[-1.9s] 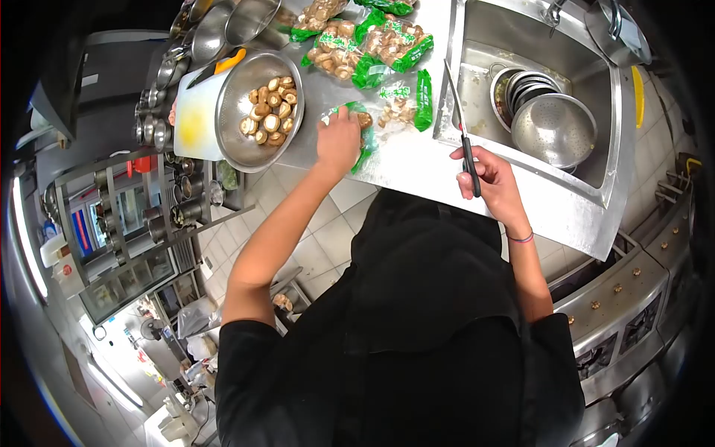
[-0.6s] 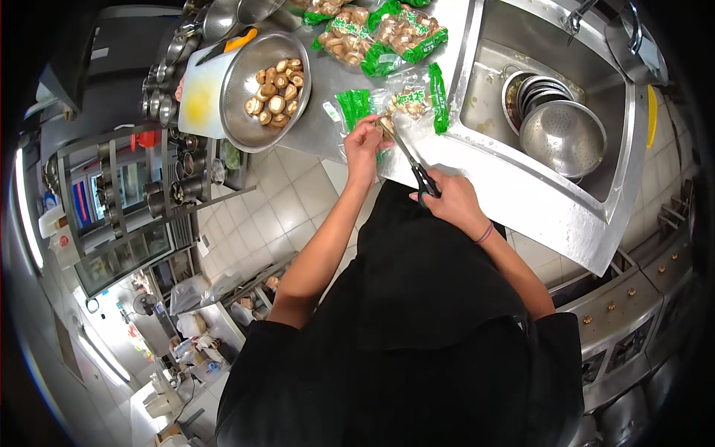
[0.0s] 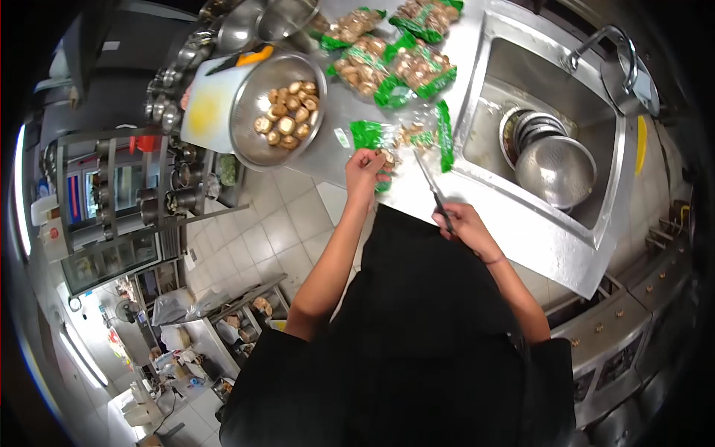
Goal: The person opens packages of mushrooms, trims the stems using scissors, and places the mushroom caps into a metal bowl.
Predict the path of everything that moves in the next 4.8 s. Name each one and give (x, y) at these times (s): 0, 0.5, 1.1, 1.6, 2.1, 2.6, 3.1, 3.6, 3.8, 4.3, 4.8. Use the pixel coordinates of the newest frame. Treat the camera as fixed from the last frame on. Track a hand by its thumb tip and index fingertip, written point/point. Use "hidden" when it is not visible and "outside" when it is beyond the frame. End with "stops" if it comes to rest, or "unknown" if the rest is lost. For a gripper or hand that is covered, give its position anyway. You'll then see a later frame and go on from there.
black-handled scissors: (435, 192) (472, 179) (456, 183) (428, 190) (407, 182) (391, 194) (373, 199) (420, 215) (381, 171) (482, 189) (415, 190)
green and clear plastic mushroom bag: (404, 139) (404, 139) (404, 139) (404, 139) (404, 139) (404, 139) (404, 139) (404, 139) (387, 151) (440, 182) (434, 181)
green and clear plastic mushroom bag: (420, 67) (420, 67) (420, 67) (420, 67) (420, 67) (420, 67) (420, 67) (420, 67) (420, 67) (401, 52) (362, 150)
left hand: (383, 155)/(380, 159) (399, 162)/(409, 159) (360, 161)/(364, 157) (365, 158)/(368, 145) (349, 138)/(371, 133) (361, 152)/(358, 137) (369, 157)/(371, 139) (298, 104)/(290, 71) (376, 73)/(390, 39) (385, 66)/(385, 46) (352, 158)/(351, 133)
right hand: (431, 219)/(436, 226) (465, 212)/(462, 202) (451, 215)/(449, 203) (426, 220)/(429, 206) (416, 212)/(424, 192) (391, 221)/(405, 219) (361, 215)/(373, 219) (397, 228)/(413, 215) (368, 170)/(403, 150) (475, 205)/(490, 181) (415, 218)/(411, 212)

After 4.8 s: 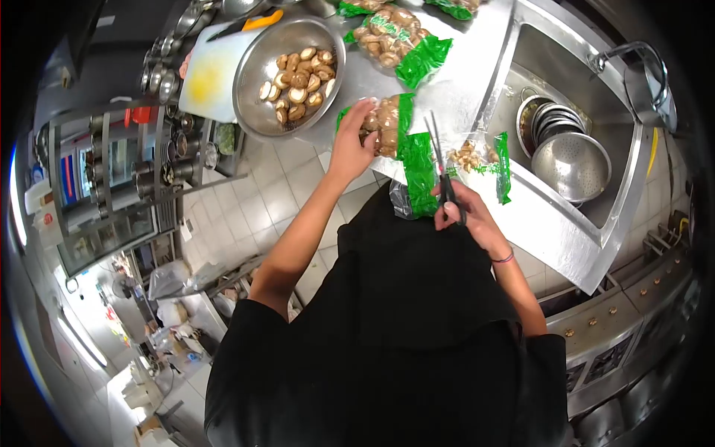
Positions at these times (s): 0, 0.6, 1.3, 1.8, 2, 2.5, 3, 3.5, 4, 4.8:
black-handled scissors: (442, 174) (380, 174) (363, 155) (359, 159) (399, 148) (396, 92) (447, 53) (460, 89) (468, 153) (429, 164)
green and clear plastic mushroom bag: (383, 125) (392, 128) (399, 136) (404, 121) (403, 131) (395, 136) (413, 109) (421, 121) (409, 124) (409, 124)
left hand: (372, 133)/(373, 106) (373, 122)/(376, 116) (364, 121)/(369, 119) (364, 107)/(370, 106) (371, 113)/(370, 113) (365, 122)/(367, 120) (356, 124)/(355, 123) (398, 107)/(410, 102) (422, 116)/(443, 106) (413, 119)/(414, 86)
right hand: (443, 205)/(435, 196) (371, 204)/(376, 199) (344, 178)/(355, 176) (340, 180)/(348, 180) (376, 141)/(396, 137) (397, 112)/(406, 96) (456, 82)/(459, 64) (450, 117)/(462, 99) (443, 178)/(457, 160) (411, 197)/(432, 191)

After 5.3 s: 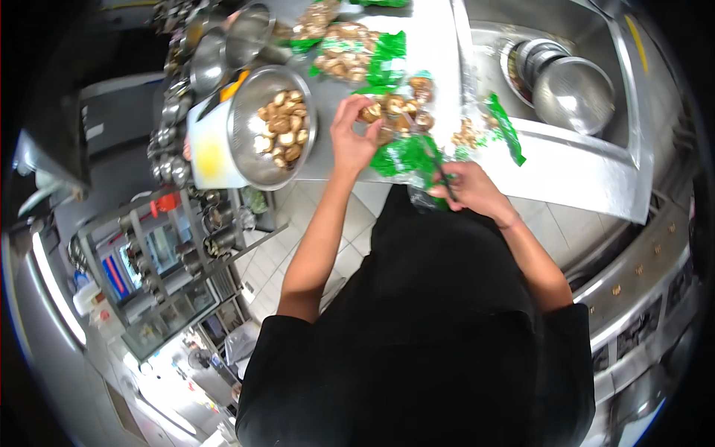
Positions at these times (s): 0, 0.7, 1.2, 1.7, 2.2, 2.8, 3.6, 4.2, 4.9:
black-handled scissors: (436, 165) (479, 137) (480, 147) (442, 139) (429, 145) (436, 208) (481, 167) (421, 160) (484, 156)
brown shiitake mushroom: hidden hidden (409, 104) (391, 101) (394, 106) (267, 116) hidden hidden hidden
brown shiitake mushroom: hidden hidden hidden hidden hidden hidden hidden (382, 120) (269, 125)
left hand: (377, 121)/(372, 103) (396, 109)/(385, 111) (402, 107)/(416, 89) (384, 92)/(392, 82) (366, 88)/(394, 95) (271, 110)/(271, 93) (415, 115)/(417, 101) (364, 110)/(383, 87) (280, 125)/(269, 111)
right hand: (431, 193)/(437, 188) (463, 169)/(471, 153) (472, 186)/(466, 156) (443, 179)/(454, 146) (432, 176)/(446, 156) (408, 232)/(425, 210) (457, 205)/(465, 177) (422, 204)/(441, 182) (477, 192)/(480, 181)

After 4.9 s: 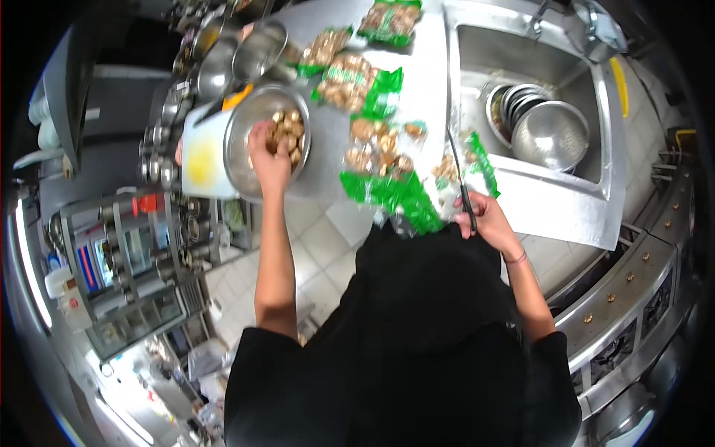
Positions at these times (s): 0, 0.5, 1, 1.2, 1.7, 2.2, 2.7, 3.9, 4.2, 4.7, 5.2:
black-handled scissors: (463, 187) (484, 185) (423, 191) (413, 185) (397, 196) (410, 224) (447, 193) (415, 199) (451, 188) (456, 196) (398, 185)
brown shiitake mushroom: (414, 130) (405, 130) (363, 139) (374, 140) (377, 146) (273, 139) hidden hidden hidden hidden hidden
left hand: (281, 140)/(273, 125) (406, 136)/(408, 121) (377, 148)/(379, 135) (385, 158)/(372, 127) (378, 161)/(369, 131) (275, 152)/(264, 136) (393, 166)/(396, 157) (359, 164)/(355, 144) (322, 139)/(327, 120) (367, 142)/(373, 136) (362, 156)/(358, 133)
right hand: (454, 218)/(457, 209) (469, 216)/(473, 203) (417, 228)/(428, 212) (411, 222)/(428, 210) (386, 227)/(409, 221) (393, 242)/(396, 236) (421, 217)/(430, 207) (410, 223)/(417, 220) (441, 215)/(444, 208) (443, 224)/(447, 211) (397, 218)/(415, 204)

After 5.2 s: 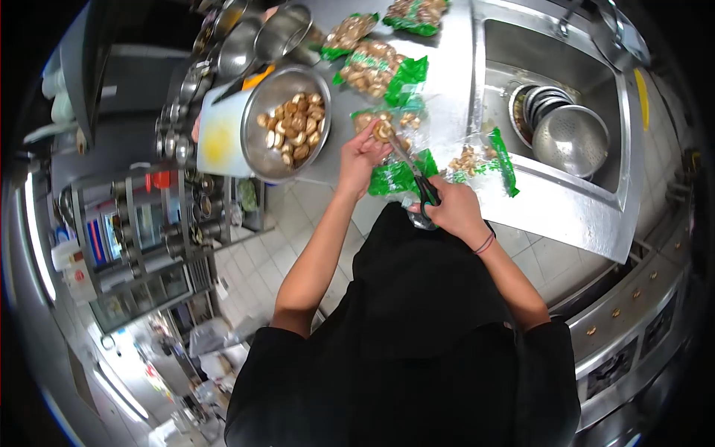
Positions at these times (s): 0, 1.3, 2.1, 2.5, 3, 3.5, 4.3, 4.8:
black-handled scissors: (417, 174) (455, 190) (399, 181) (392, 188) (447, 186) (446, 183) (395, 173) (454, 174)
brown shiitake mushroom: hidden hidden (369, 132) (368, 139) (300, 118) hidden hidden hidden
brown shiitake mushroom: hidden hidden (376, 119) (376, 119) (376, 119) (384, 115) (370, 138) hidden
left hand: (383, 142)/(380, 119) (379, 122)/(383, 116) (353, 133)/(372, 122) (362, 139)/(367, 129) (303, 121)/(303, 103) (384, 105)/(381, 107) (369, 142)/(369, 127) (378, 137)/(392, 126)
right hand: (413, 207)/(433, 195) (439, 217)/(449, 205) (390, 211)/(414, 197) (382, 213)/(399, 216) (426, 208)/(435, 200) (431, 211)/(446, 198) (406, 199)/(412, 190) (434, 193)/(444, 182)

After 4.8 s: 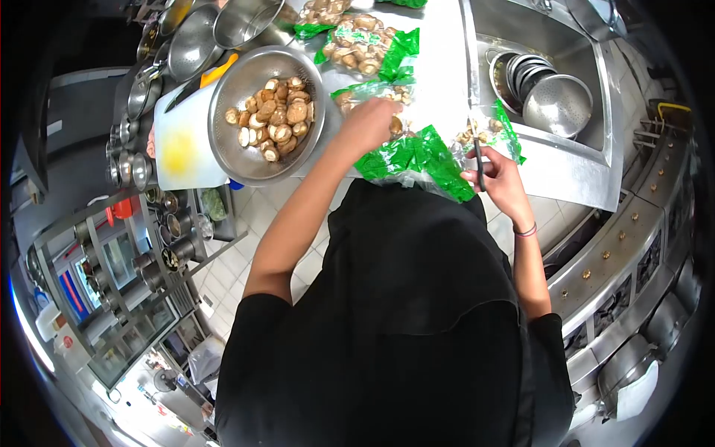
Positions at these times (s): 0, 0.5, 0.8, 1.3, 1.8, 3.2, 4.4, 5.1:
black-handled scissors: (478, 151) (455, 156) (425, 151) (420, 161) (474, 157) (414, 163) (458, 148) (403, 159)
brown shiitake mushroom: (394, 124) (386, 106) (381, 105) (363, 119) hidden hidden hidden hidden
brown shiitake mushroom: hidden hidden hidden hidden hidden hidden (382, 91) (363, 123)
left hand: (388, 117)/(402, 103) (386, 119)/(389, 102) (390, 121)/(375, 91) (371, 133)/(356, 99) (386, 117)/(392, 111) (360, 125)/(359, 107) (382, 107)/(378, 94) (346, 115)/(363, 107)
right hand: (462, 172)/(467, 160) (445, 188)/(454, 173) (421, 189)/(439, 170) (419, 189)/(428, 186) (458, 171)/(461, 163) (415, 192)/(426, 187) (447, 179)/(452, 168) (408, 188)/(422, 172)

